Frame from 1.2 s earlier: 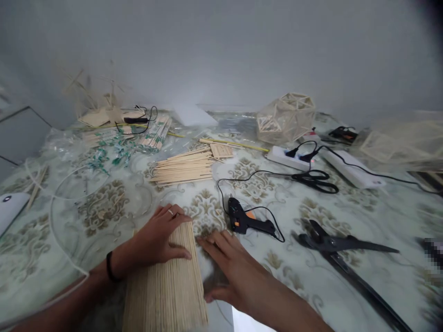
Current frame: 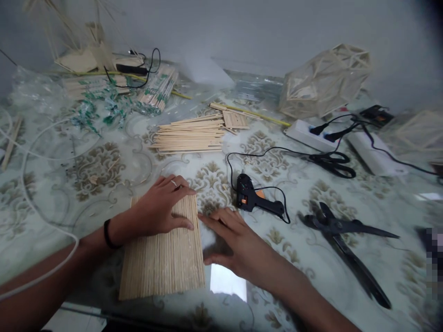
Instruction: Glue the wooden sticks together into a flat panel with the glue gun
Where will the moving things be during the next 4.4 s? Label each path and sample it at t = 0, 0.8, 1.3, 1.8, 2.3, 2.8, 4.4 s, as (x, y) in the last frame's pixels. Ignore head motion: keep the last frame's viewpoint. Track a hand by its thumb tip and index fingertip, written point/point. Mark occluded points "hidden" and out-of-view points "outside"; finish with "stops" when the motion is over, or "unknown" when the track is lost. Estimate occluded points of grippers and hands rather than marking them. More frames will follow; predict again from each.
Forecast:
right hand: (203, 261)/(197, 219) (202, 288)/(214, 280) unknown

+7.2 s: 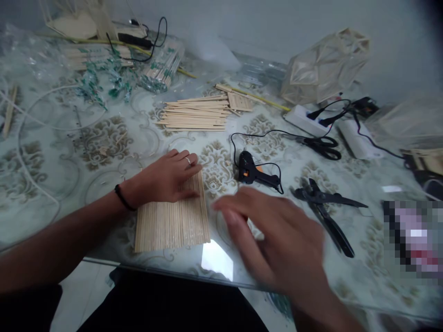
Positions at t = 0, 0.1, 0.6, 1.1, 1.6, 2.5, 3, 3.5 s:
right hand: (225, 201)/(213, 206) (218, 198)/(214, 205) (206, 216)/(225, 223) (210, 213)/(223, 223) (205, 210)/(220, 220) (203, 201)/(221, 208) (202, 197)/(218, 203) (205, 198)/(218, 198)

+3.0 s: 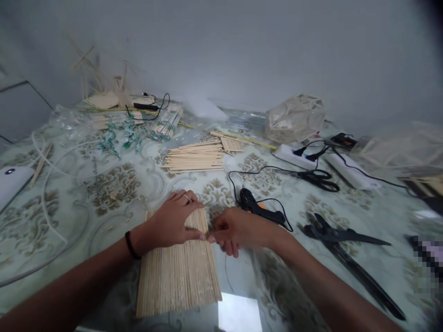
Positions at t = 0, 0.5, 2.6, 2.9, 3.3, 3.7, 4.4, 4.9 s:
flat panel of glued wooden sticks: (177, 257) (178, 254) (174, 228) (175, 222) (178, 246) (177, 257) stops
left hand: (204, 240)/(203, 209) (205, 240)/(204, 209) (202, 231)/(202, 209) (202, 229)/(201, 207) (201, 227)/(203, 209) (201, 224)/(203, 209) (209, 224)/(207, 212) (203, 214)/(199, 220)

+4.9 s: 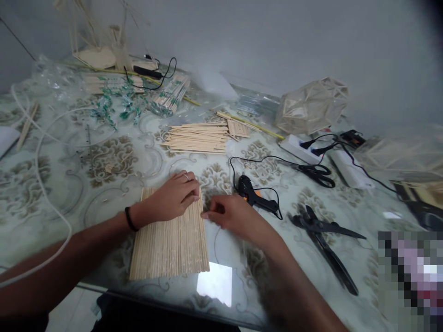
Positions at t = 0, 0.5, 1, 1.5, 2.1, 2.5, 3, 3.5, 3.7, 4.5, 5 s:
flat panel of glued wooden sticks: (170, 231) (171, 228) (171, 229) (171, 228) (171, 229) (171, 228) (171, 227) (172, 235) (181, 228) (212, 158) (205, 166)
left hand: (199, 195)/(194, 200) (194, 198)/(202, 192) (194, 198)/(201, 192) (195, 199)/(201, 192) (190, 198)/(199, 195) (190, 197)/(196, 190) (189, 191)/(195, 187) (160, 184)/(158, 176) (135, 165)/(151, 169) (206, 204)/(199, 211) (196, 215)/(195, 218)
right hand: (203, 214)/(214, 219) (201, 206)/(214, 214) (202, 205)/(214, 214) (203, 207)/(211, 213) (202, 204)/(211, 198) (203, 203)/(202, 192) (202, 205)/(199, 186) (204, 213)/(205, 205) (220, 217)/(222, 202) (247, 192)/(255, 192) (241, 198)/(251, 198)

